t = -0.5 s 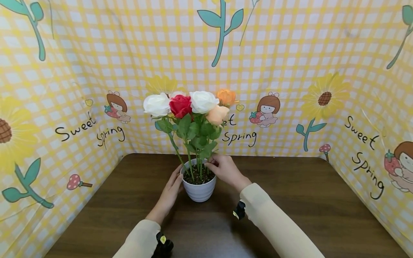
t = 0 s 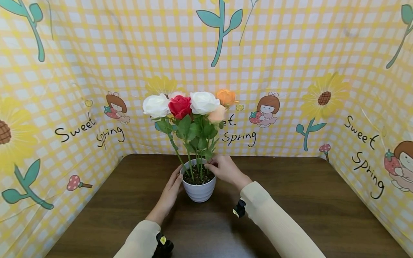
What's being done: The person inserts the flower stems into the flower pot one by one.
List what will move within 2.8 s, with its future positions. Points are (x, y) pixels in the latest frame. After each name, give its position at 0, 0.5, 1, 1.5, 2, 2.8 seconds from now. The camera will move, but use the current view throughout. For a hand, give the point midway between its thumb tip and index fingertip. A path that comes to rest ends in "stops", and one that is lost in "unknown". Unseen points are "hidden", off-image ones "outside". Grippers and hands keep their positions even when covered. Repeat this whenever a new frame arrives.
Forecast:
right hand: (199, 166) (200, 166) (199, 165) (199, 164) (204, 163) (227, 169)

